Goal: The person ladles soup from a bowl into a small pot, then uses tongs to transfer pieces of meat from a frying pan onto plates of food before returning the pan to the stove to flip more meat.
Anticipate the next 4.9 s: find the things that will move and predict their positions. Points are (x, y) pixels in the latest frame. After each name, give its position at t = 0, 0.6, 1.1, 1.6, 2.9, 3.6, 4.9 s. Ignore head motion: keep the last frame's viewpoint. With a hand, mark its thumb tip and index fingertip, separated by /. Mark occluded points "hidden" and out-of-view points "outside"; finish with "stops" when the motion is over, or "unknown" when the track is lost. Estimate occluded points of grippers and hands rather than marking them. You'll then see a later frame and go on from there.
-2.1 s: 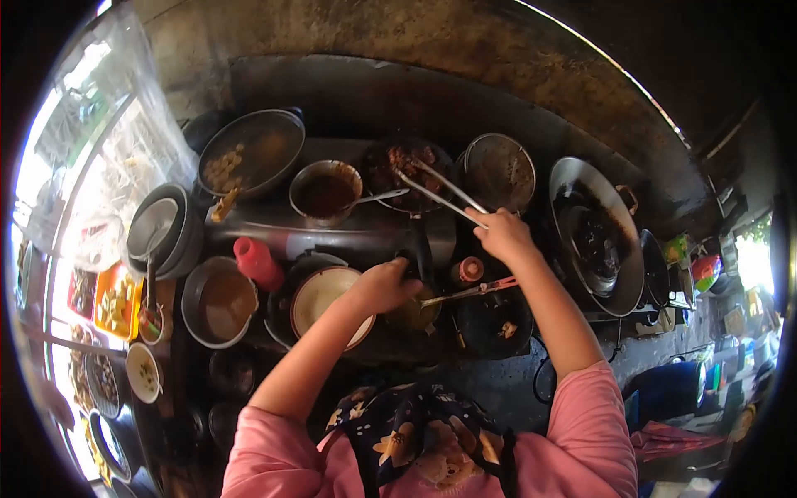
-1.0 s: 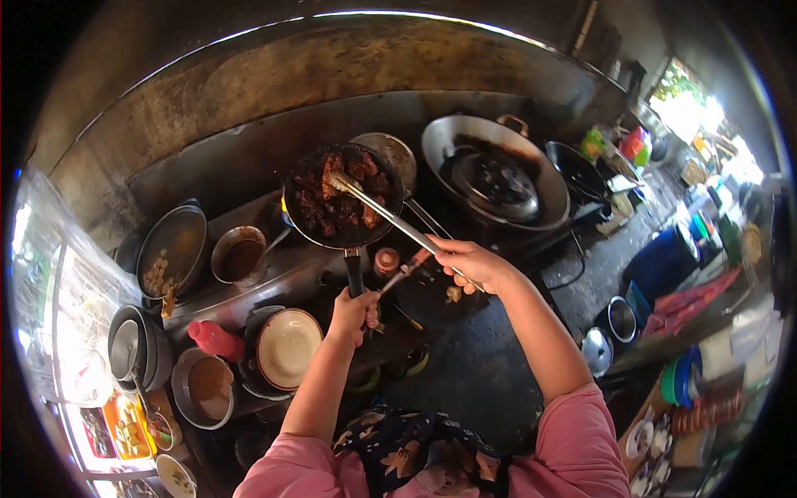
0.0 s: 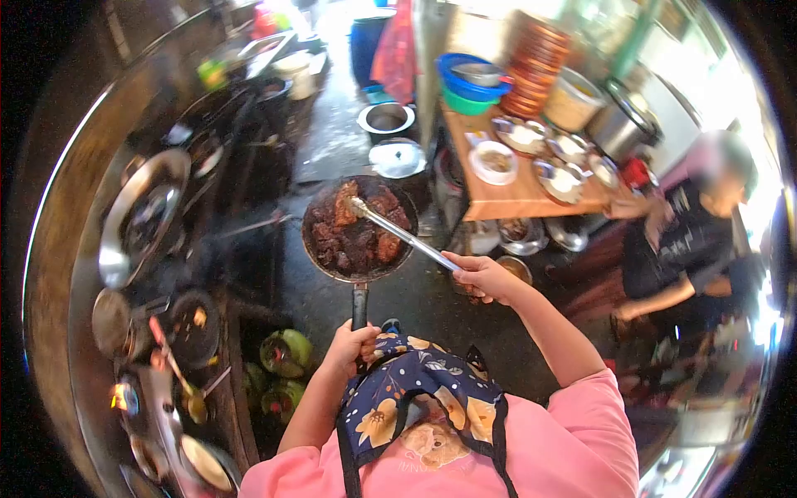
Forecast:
black frying pan: (360, 228) (489, 135) (519, 122) (551, 132) (553, 141) (567, 134) (570, 131)
long metal tongs: (405, 235) (520, 179) (543, 163) (566, 158) (570, 141) (595, 168) (603, 161)
piece of glazed meat: (346, 203) (488, 130) (518, 117) (536, 127) (544, 133) hidden hidden
piece of glazed meat: (387, 247) (496, 179) (519, 163) (544, 166) (540, 168) (567, 149) (586, 144)
left hand: (378, 330)/(369, 329) (470, 220)/(463, 217) (502, 191)/(494, 189) (541, 199)/(535, 197) (555, 205)/(550, 205) (564, 195)/(559, 194) (566, 187)/(561, 186)
right hand: (456, 276)/(445, 255) (542, 209)/(538, 202) (564, 186)/(558, 184) (589, 182)/(581, 174) (591, 158)/(586, 151) (622, 186)/(613, 177) (621, 182)/(617, 174)

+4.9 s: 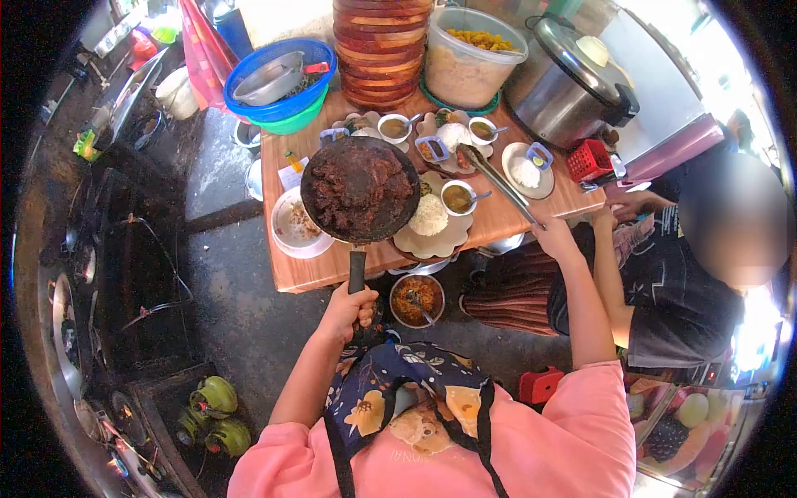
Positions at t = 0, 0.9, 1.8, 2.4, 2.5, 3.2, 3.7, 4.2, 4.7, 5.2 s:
black frying pan: (360, 190) (354, 230) (333, 246) (346, 254) (346, 253) (336, 255) (323, 247) (341, 255) (350, 257) (352, 258)
long metal tongs: (502, 184) (421, 283) (455, 295) (420, 319) (418, 317) (430, 310) (458, 297) (426, 301) (410, 312) (393, 310)
piece of glazed meat: (466, 156) (451, 165) stops
piece of glazed meat: hidden hidden hidden hidden (340, 271) (328, 294) (396, 273) (353, 314) stops
left hand: (376, 292)/(366, 292) (346, 340)/(337, 336) (326, 351)/(317, 346) (334, 360)/(328, 353) (334, 360)/(327, 353) (322, 360)/(313, 353) (314, 353)/(305, 349) (328, 359)/(318, 352) (333, 364)/(325, 357) (330, 365)/(323, 358)
right hand: (535, 226)/(531, 207) (483, 348)/(474, 315) (489, 369)/(490, 343) (467, 391)/(461, 364) (470, 392)/(464, 365) (474, 385)/(472, 353) (482, 361)/(484, 337) (472, 377)/(470, 348) (463, 377)/(453, 351) (454, 373)/(441, 346)

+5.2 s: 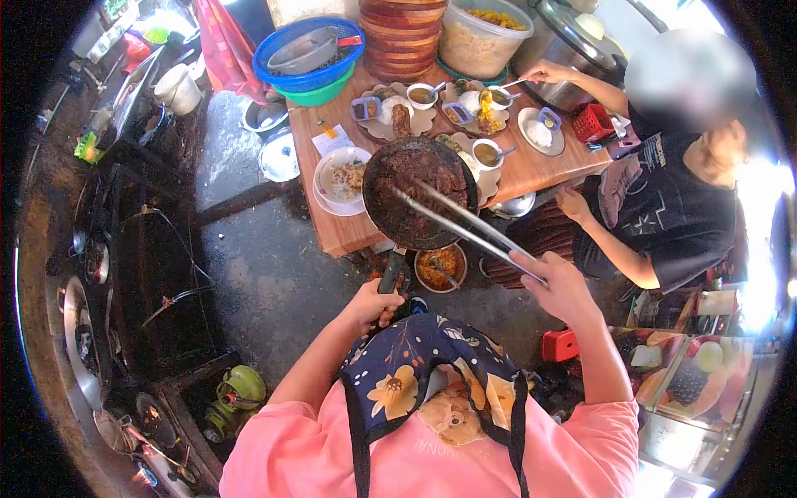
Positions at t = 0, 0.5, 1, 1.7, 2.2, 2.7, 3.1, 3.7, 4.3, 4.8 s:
black frying pan: (420, 194) (424, 197) (391, 191) (404, 192) (412, 193) (382, 187) (380, 187) (376, 189) (341, 211) (229, 335)
long metal tongs: (470, 229) (471, 215) (512, 221) (474, 244) (469, 250) (504, 231) (496, 234) (501, 240) (445, 238) (255, 379)
piece of glazed meat: (401, 183) (414, 162) (479, 171) (473, 185) (473, 185) (470, 180) (464, 188) (466, 191) hidden hidden
left hand: (403, 300)/(394, 295) (406, 305)/(398, 298) (383, 296)/(372, 292) (392, 299)/(381, 294) (400, 302)/(389, 296) (380, 292)/(368, 287) (376, 292)/(366, 288) (369, 298)/(357, 294) (339, 334)/(329, 330) (294, 424)/(289, 426)
right hand: (528, 280)/(516, 256) (525, 274)/(515, 243) (540, 290)/(538, 263) (521, 302)/(516, 275) (511, 306)/(505, 278) (530, 290)/(532, 263) (523, 284)/(521, 262) (529, 291)/(526, 267) (493, 303)/(494, 275) (361, 354)/(333, 349)

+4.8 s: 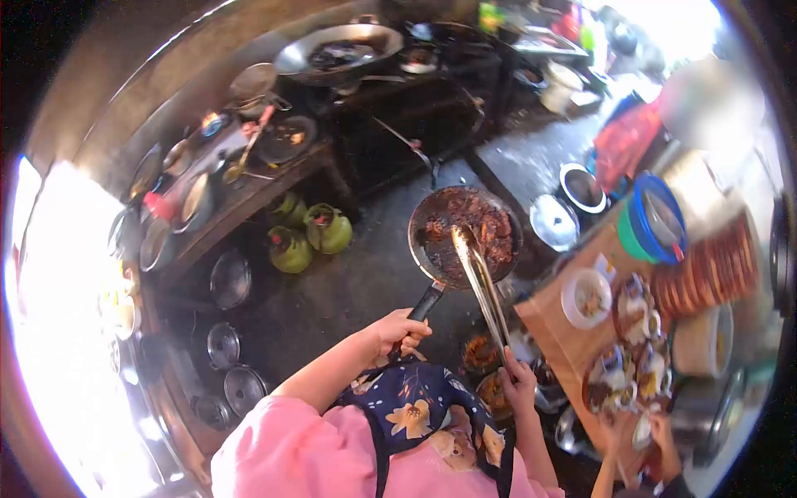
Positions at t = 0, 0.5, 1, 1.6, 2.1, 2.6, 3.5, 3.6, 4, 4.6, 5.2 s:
black frying pan: (464, 238) (334, 139) (309, 110) stops
long metal tongs: (483, 289) (381, 167) (335, 122) (315, 123) stops
small dark saucepan: (237, 174) (237, 174) (237, 174) (237, 174) (239, 173) (233, 171) (212, 117) (213, 119) stops
ladle with pink handle: (252, 141) (252, 141) (252, 141) (252, 141) (251, 151) (253, 147) (224, 100) stops
left hand: (429, 331)/(421, 325) (328, 184)/(318, 187) (311, 127)/(304, 130) (294, 123)/(296, 127) (271, 171)/(270, 176) (247, 184)/(250, 189) (214, 130)/(212, 134) (215, 130)/(214, 133) (218, 131)/(218, 137) (185, 75)/(187, 63) (192, 90)/(200, 80)
right hand: (501, 372)/(506, 349) (398, 209)/(398, 189) (339, 130)/(336, 119) (326, 117)/(321, 110) (264, 111)/(260, 110) (246, 116)/(242, 112) (219, 81)/(218, 67) (228, 81)/(227, 68) (245, 86)/(244, 75) (259, 87)/(258, 77) (257, 87)/(255, 77)

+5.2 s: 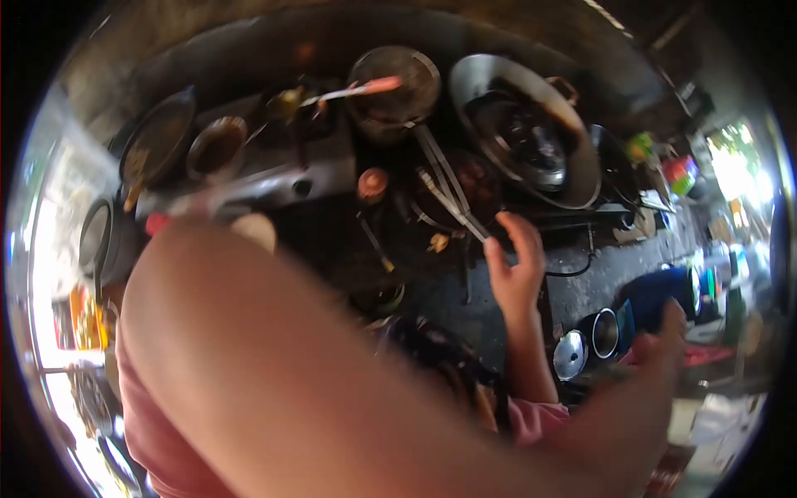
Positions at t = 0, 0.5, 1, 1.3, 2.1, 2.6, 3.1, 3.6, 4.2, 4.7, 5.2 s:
left hand: (477, 394)/(512, 361) (540, 434)/(572, 408) (521, 420)/(556, 385) (518, 428)/(549, 396) (542, 417)/(572, 374) (523, 409)/(548, 370) (565, 493)/(582, 484) outside outside (676, 416)/(674, 411) (691, 392)/(688, 391)
right hand: (494, 240)/(503, 218) (491, 244)/(501, 223) (511, 257)/(524, 237) (503, 245)/(512, 224) (506, 237)/(516, 216) (518, 269)/(529, 252) (527, 376)/(542, 365) (505, 466)/(515, 459) (551, 450)/(559, 445) (604, 409)/(609, 405) (629, 391)/(633, 386)

